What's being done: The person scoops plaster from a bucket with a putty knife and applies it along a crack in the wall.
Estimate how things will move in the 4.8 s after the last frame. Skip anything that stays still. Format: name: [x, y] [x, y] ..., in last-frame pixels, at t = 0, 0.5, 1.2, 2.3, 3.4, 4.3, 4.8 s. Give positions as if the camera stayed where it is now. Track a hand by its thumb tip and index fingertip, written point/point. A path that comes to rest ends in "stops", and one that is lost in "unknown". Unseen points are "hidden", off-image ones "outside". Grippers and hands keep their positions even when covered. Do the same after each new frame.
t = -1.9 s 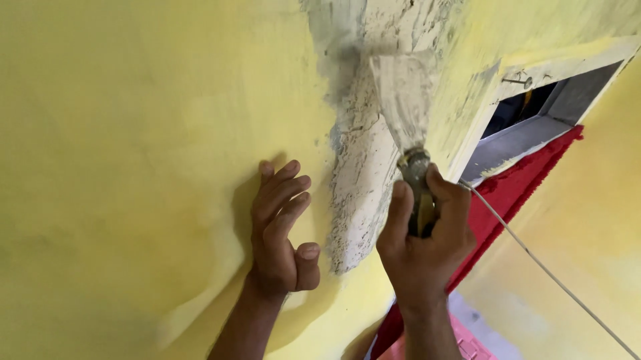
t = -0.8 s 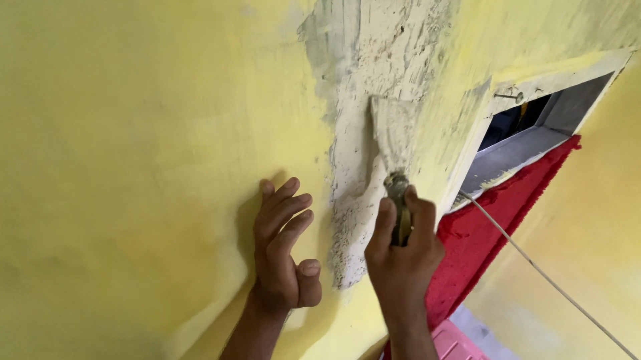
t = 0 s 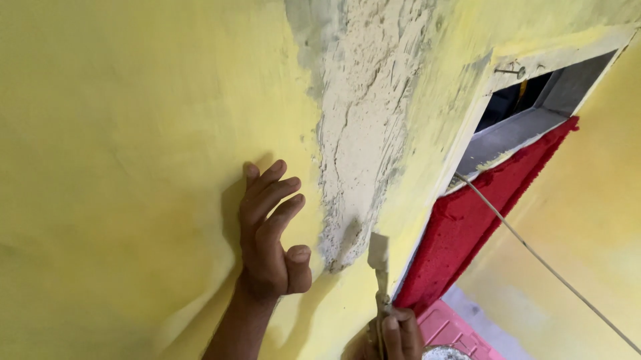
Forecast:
putty knife with dark handle: [383, 295] [419, 293] [433, 91] [455, 138] [428, 176] [352, 276] [431, 345]
left hand: [299, 242]/[297, 199] [333, 247]/[326, 215] [301, 115]/[301, 75] [292, 107]/[286, 67] [293, 114]/[288, 73] [309, 194]/[308, 169] [389, 290]/[394, 273]
right hand: [394, 317]/[386, 316] [442, 313]/[409, 300] [428, 124]/[435, 117] [453, 164]/[452, 167] [416, 204]/[437, 198] [347, 295]/[362, 279] outside/[432, 359]

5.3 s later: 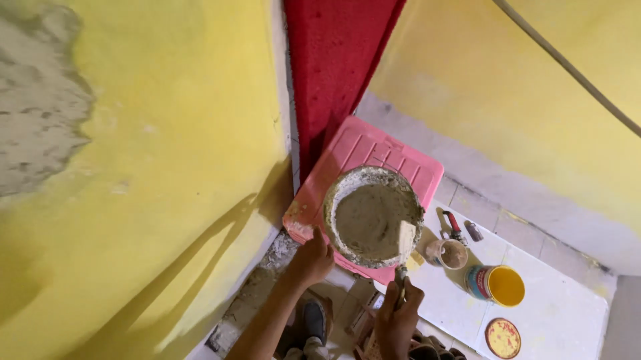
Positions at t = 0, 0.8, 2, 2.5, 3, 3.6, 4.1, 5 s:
putty knife with dark handle: [402, 266] [423, 310] [399, 225] [387, 196] [386, 195] [391, 193] [387, 210] [377, 211]
left hand: [329, 245]/[316, 225] [343, 240]/[343, 242] [344, 242]/[344, 244] [350, 243]/[323, 204] [349, 240]/[329, 199] [351, 239]/[331, 197] [352, 244]/[330, 195] [353, 249]/[331, 200]
right hand: [396, 285]/[403, 282] [419, 325]/[428, 317] [406, 244]/[408, 225] [403, 201]/[394, 195] [394, 200]/[391, 190] [397, 200]/[399, 193] [393, 210]/[393, 202] [390, 216]/[383, 203]

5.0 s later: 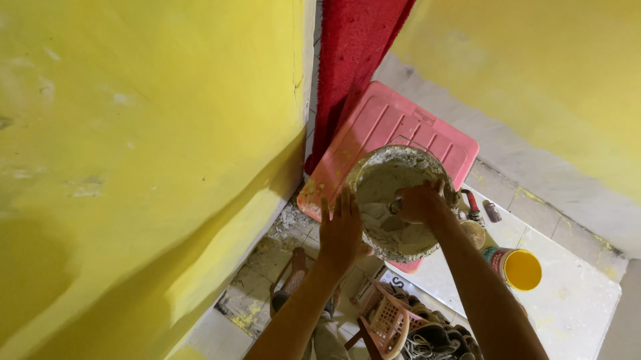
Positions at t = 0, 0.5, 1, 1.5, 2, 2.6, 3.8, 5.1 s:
putty knife with dark handle: [395, 206] [412, 201] [436, 234] [485, 239] hidden hidden hidden hidden
left hand: [370, 252]/[351, 194] [371, 250]/[353, 192] [363, 240]/[347, 193] [383, 281]/[361, 188] unknown
right hand: [409, 213]/[402, 198] [427, 208]/[424, 202] [452, 253]/[443, 247] [497, 271]/[479, 255] unknown

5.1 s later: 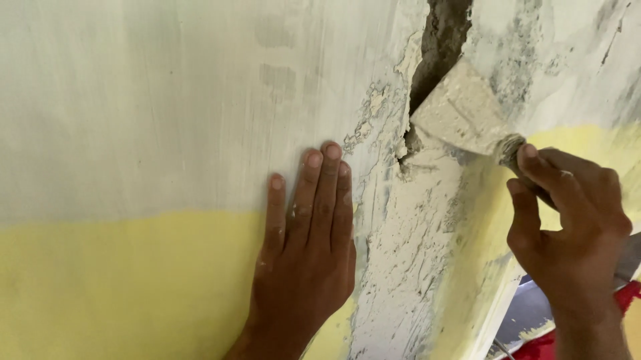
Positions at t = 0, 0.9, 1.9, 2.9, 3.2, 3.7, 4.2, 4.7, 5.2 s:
putty knife with dark handle: [508, 149] [490, 174] [478, 208] [536, 207] [466, 246] [475, 289] [530, 234] [521, 209] [573, 211]
right hand: [520, 176]/[528, 157] [513, 193]/[522, 177] [492, 217]/[498, 206] [537, 226]/[547, 212] [493, 252]/[495, 241] [493, 291]/[502, 282] [535, 242]/[549, 232] [530, 219]/[548, 209] [552, 245]/[568, 233]

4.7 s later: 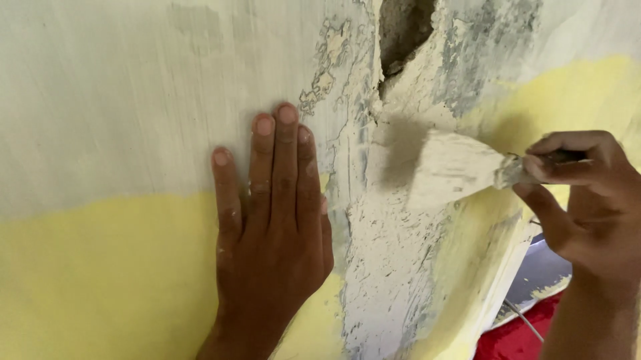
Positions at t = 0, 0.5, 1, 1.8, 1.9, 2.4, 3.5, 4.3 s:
putty knife with dark handle: [507, 170] [564, 169] [480, 164] [496, 316] [490, 277] [450, 164] [451, 219] [396, 269]
left hand: [315, 189]/[294, 130] [315, 187]/[301, 131] [310, 188]/[299, 134] [299, 188]/[296, 135] [298, 188]/[293, 135] [282, 190]/[280, 149] [268, 190]/[270, 153] [275, 197]/[274, 159]
right hand: [517, 181]/[536, 168] [541, 207]/[558, 192] [482, 206]/[513, 186] outside/[507, 351] [493, 340]/[511, 320] [426, 216]/[462, 189] [439, 272]/[456, 247] [387, 312]/[404, 279]

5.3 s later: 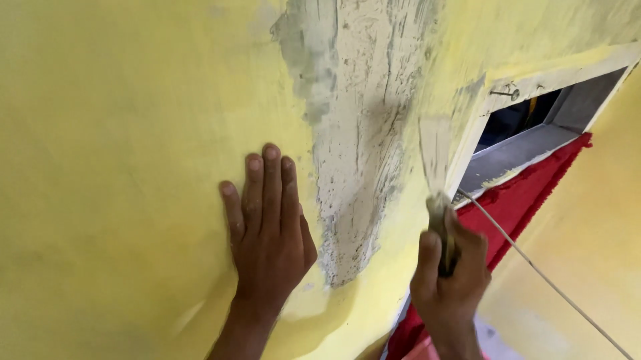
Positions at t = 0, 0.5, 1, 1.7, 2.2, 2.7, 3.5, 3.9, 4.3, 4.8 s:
putty knife with dark handle: [438, 200] [382, 214] [393, 287] [374, 286] [434, 359] outside outside outside outside outside
left hand: [291, 202]/[281, 161] [293, 206]/[285, 168] [300, 223]/[292, 189] [316, 264]/[307, 233] [371, 338]/[355, 307] outside outside outside outside outside
right hand: [428, 234]/[445, 220] [377, 240]/[389, 220] [393, 313]/[405, 301] [374, 315]/[384, 289] outside outside outside outside outside outside

